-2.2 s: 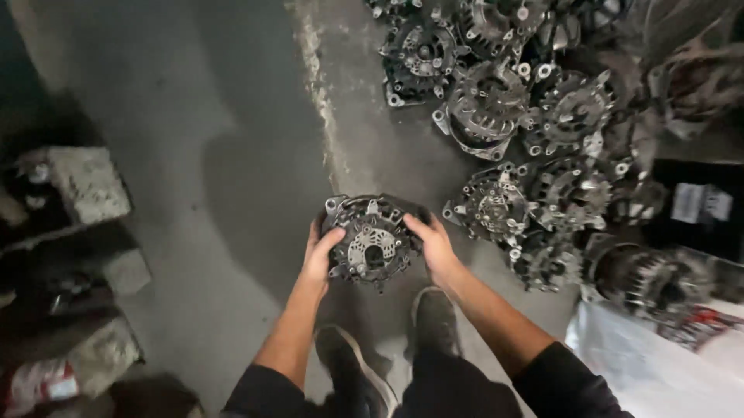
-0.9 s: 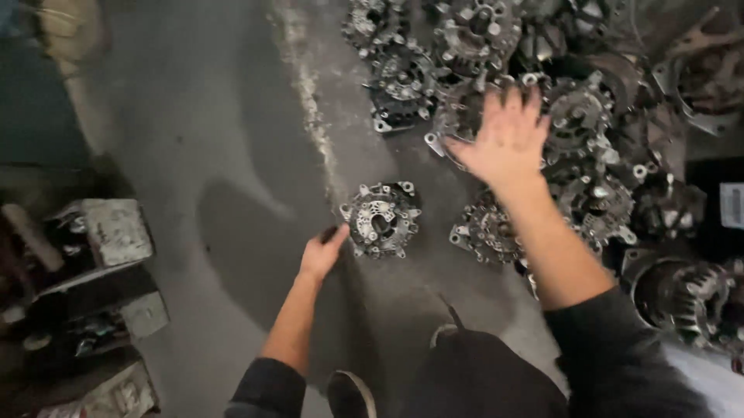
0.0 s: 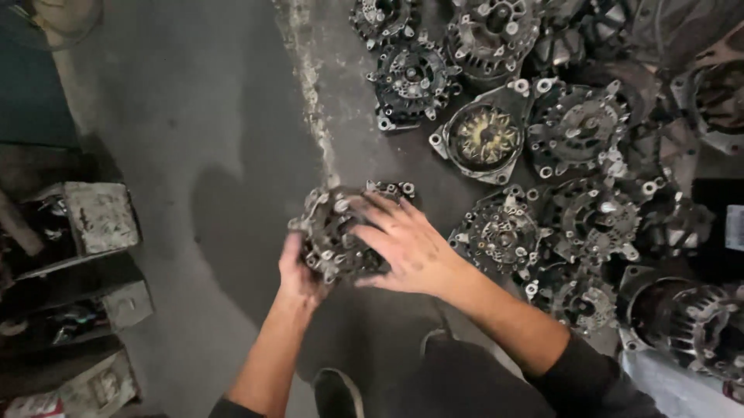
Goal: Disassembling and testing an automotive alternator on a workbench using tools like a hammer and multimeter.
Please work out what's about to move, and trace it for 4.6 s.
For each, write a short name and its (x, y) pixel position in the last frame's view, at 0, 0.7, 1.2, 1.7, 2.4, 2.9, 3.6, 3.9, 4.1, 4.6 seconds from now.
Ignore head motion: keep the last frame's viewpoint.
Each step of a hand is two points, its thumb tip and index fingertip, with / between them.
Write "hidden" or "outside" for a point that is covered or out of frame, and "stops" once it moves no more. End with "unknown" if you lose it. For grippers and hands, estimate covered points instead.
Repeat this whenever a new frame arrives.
gray slotted alternator rear cover: (335, 236) (292, 234) (468, 154) hidden hidden hidden hidden hidden hidden hidden
alternator front housing with rotor: (484, 135) (491, 135) (641, 112) (554, 205) outside outside outside outside outside hidden
left hand: (301, 229)/(327, 217) (285, 234)/(292, 225) (480, 143)/(477, 145) (483, 247)/(475, 199) outside outside outside outside outside outside
right hand: (351, 291)/(353, 227) (498, 126)/(522, 135) (696, 78)/(683, 105) (621, 209)/(629, 190) outside outside outside outside outside (185, 339)/outside

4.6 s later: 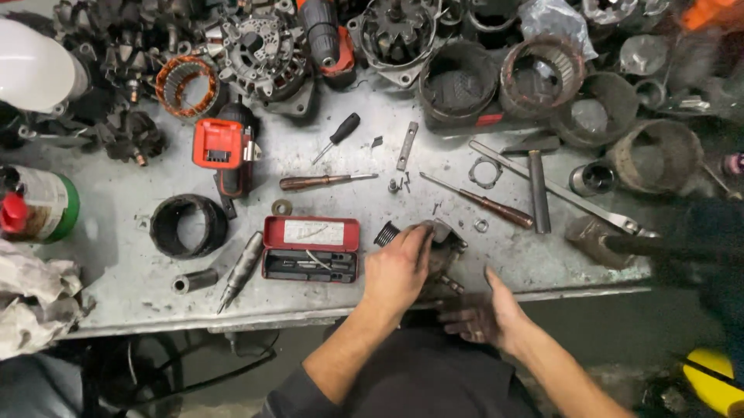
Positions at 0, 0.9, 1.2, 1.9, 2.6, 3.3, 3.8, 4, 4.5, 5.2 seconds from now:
alternator front housing with rotor: (432, 255) (432, 263) (432, 265) (433, 265) (431, 255) (433, 277) (438, 279) (437, 268) (429, 241) (410, 238)
left hand: (427, 241)/(426, 225) (420, 242)/(416, 235) (422, 246)/(418, 238) (404, 251)/(402, 245) (376, 256)/(374, 254) (386, 274)/(385, 273) (447, 327)/(419, 252) (445, 308)/(416, 238) (433, 264)/(404, 210) (416, 259)/(379, 233)
right hand: (489, 266)/(445, 304) (451, 296)/(454, 284) (454, 281)/(447, 299) (464, 274)/(461, 296) (433, 230)/(454, 250) (437, 287)/(456, 293) (457, 313)/(463, 267) (453, 300)/(461, 258) (436, 258)/(454, 229) (431, 236)/(433, 222)

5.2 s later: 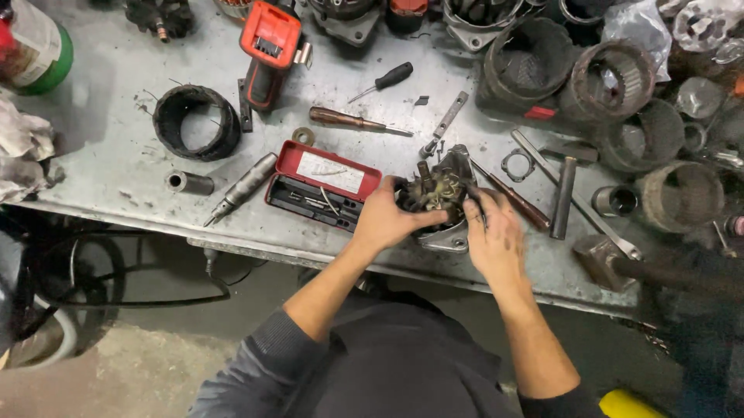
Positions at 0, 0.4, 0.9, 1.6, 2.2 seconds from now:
left hand: (445, 220)/(406, 189) (431, 229)/(403, 202) (461, 258)/(445, 224) (420, 209)/(402, 171) (438, 216)/(417, 176)
right hand: (466, 202)/(468, 190) (469, 201)/(469, 188) (471, 199)/(471, 186) (467, 203)/(472, 187) (466, 201)/(479, 202)

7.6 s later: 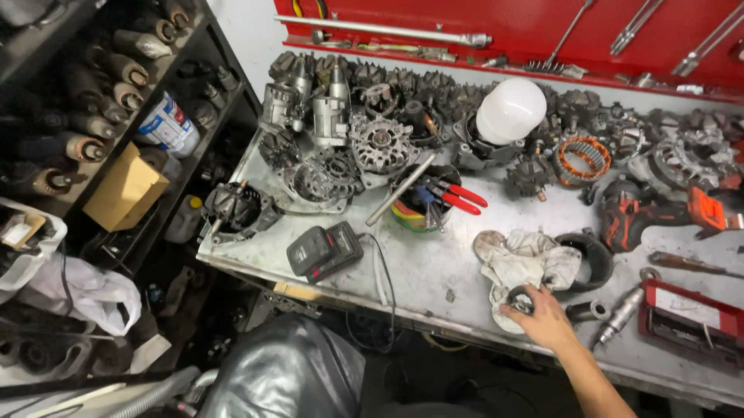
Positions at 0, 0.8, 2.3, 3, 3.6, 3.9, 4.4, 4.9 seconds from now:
gray digital multimeter with leads: hidden (616, 384) outside outside outside outside outside outside
left hand: (51, 265)/(19, 258) outside/(583, 351) outside outside outside outside outside outside
right hand: (504, 312)/(524, 288) (640, 410)/(645, 364) outside outside outside outside outside outside

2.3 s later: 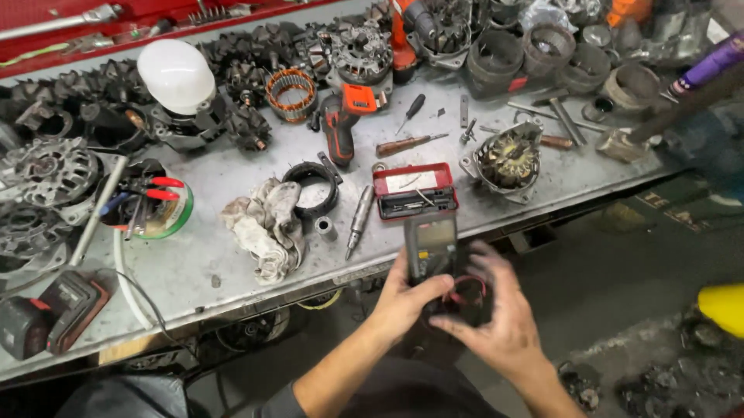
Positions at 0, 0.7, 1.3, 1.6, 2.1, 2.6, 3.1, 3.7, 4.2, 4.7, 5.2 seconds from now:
gray digital multimeter with leads: (432, 258) (440, 240) (437, 133) (520, 144) (524, 171) (610, 205) (557, 234) (579, 257) (547, 241) (416, 260) (636, 280)
black test probe: hidden hidden hidden hidden hidden hidden outside (621, 234) (685, 233) outside (636, 244)
left hand: (445, 285)/(436, 237) (460, 298)/(441, 223) (466, 147)/(439, 125) (537, 162)/(524, 153) (541, 182)/(522, 171) (620, 219)/(608, 204) (567, 256)/(551, 230) (589, 283)/(573, 255) (568, 260)/(548, 239) (432, 267)/(412, 249) (642, 307)/(641, 285)
right hand: (434, 326)/(476, 253) (467, 328)/(491, 273) (484, 349)/(481, 358) (548, 342)/(552, 330) (669, 364)/(672, 373) (671, 298)/(677, 291) outside/(726, 237) (616, 246)/(602, 223) (677, 242)/(668, 220) outside (636, 261)/(613, 247)

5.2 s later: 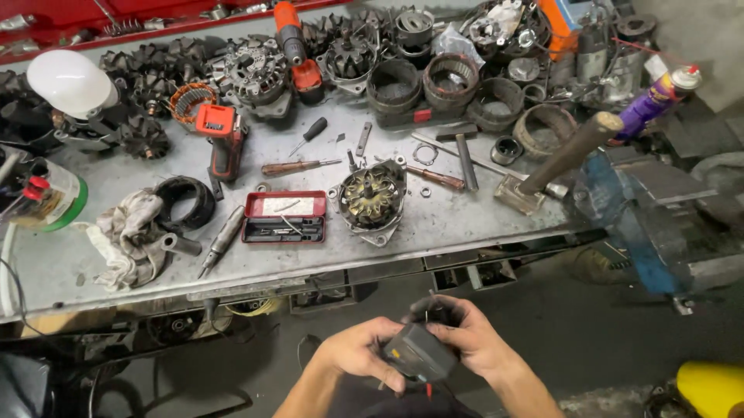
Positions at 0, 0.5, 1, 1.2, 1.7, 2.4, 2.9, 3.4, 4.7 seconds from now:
gray digital multimeter with leads: (416, 354) (410, 348) (380, 352) (358, 346) (295, 319) (287, 326) (286, 279) (343, 231) (347, 225)
black test probe: (439, 312) (468, 296) (433, 315) (410, 303) (435, 315) (346, 311) (396, 291) (395, 209) (391, 206)
left hand: (398, 388)/(417, 362) (396, 376)/(414, 353) (363, 376)/(389, 351) (336, 371)/(364, 347) (272, 339)/(301, 324) (250, 339)/(302, 320) (295, 296)/(306, 272) (327, 250)/(326, 228) (329, 241)/(333, 220)
right hand: (428, 333)/(418, 311) (464, 300)/(450, 289) (430, 326)/(423, 300) (405, 311)/(403, 285) (424, 320)/(440, 306) (342, 318)/(342, 301) (400, 300)/(406, 285) (386, 207)/(386, 202) (385, 205)/(382, 199)

